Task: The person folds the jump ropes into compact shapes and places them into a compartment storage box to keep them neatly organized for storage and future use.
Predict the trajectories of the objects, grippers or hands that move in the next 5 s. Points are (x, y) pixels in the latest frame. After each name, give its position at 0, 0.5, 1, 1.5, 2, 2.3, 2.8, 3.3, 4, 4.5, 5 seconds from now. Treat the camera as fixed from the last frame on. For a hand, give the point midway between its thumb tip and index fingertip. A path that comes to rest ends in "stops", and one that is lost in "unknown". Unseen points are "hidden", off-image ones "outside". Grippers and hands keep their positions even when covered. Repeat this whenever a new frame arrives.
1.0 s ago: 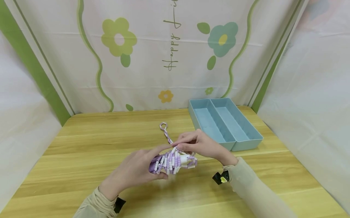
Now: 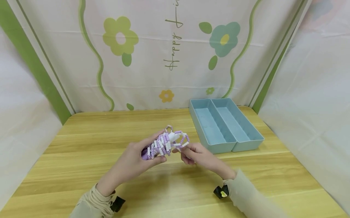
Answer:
purple and white beaded jump rope: (160, 146) (157, 143) (157, 145) (160, 151) (165, 161) (168, 165) (169, 165) (169, 163) (172, 168) (172, 167) (174, 165)
left hand: (164, 146) (160, 144) (160, 145) (162, 151) (169, 162) (172, 166) (174, 166) (173, 165) (173, 167) (171, 171) (174, 165)
right hand: (177, 153) (172, 168) (171, 163) (172, 167) (173, 165) (177, 166) (176, 158) (178, 150) (179, 153) (179, 151) (179, 146)

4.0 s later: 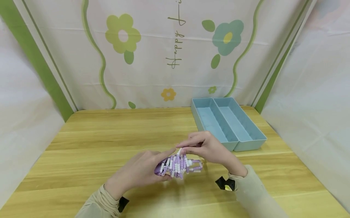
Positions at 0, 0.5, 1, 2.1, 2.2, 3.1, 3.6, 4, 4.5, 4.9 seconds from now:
purple and white beaded jump rope: (173, 166) (173, 165) (175, 163) (163, 142) (162, 141) (159, 139) (161, 143) (164, 148) (167, 157) (170, 162)
left hand: (174, 166) (172, 169) (175, 163) (167, 142) (167, 141) (163, 138) (163, 142) (166, 148) (171, 157) (173, 162)
right hand: (180, 151) (180, 149) (180, 145) (181, 152) (178, 153) (175, 159) (178, 162) (176, 160) (179, 164) (181, 165)

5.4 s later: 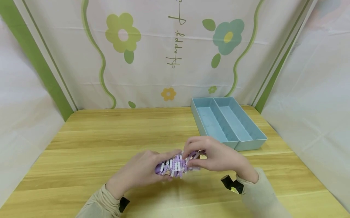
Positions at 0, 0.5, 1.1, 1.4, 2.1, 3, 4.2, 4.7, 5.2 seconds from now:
purple and white beaded jump rope: (172, 167) (174, 168) (172, 163) (170, 157) (168, 153) (167, 150) (168, 151) (167, 151) (165, 151)
left hand: (177, 167) (177, 170) (175, 164) (174, 158) (172, 154) (170, 150) stops
right hand: (186, 166) (188, 158) (188, 145) (190, 143) (187, 142) (186, 140) (186, 141) (188, 136) (188, 142)

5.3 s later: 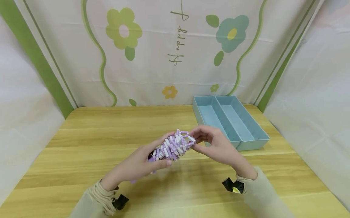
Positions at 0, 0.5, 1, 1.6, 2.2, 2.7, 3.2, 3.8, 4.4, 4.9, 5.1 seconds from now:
left hand: (170, 149) (171, 149) (171, 149) (169, 143) (169, 140) (169, 139) (172, 142) stops
right hand: (190, 143) (191, 145) (192, 144) (192, 141) (191, 146) (192, 146) (191, 148) (193, 157) (193, 157) (197, 157) (199, 158)

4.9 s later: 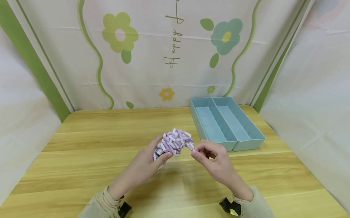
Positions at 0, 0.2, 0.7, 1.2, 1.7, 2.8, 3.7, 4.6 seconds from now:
right hand: (194, 156) (196, 157) (189, 162) (187, 165) (189, 159) (192, 143) (177, 152) (174, 154)

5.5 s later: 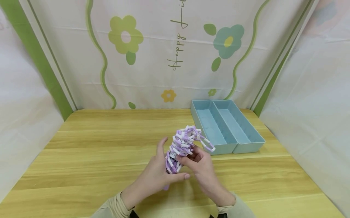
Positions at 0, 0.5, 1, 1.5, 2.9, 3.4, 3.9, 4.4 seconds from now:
purple and white beaded jump rope: (179, 151) (185, 146) (194, 142) (214, 133) (221, 116) (220, 117) (214, 120) (211, 124)
left hand: (177, 154) (179, 158) (180, 159) (173, 159) (145, 151) (145, 149) (149, 149) (149, 151)
right hand: (179, 153) (186, 148) (195, 141) (215, 133) (221, 113) (218, 116) (212, 120) (211, 126)

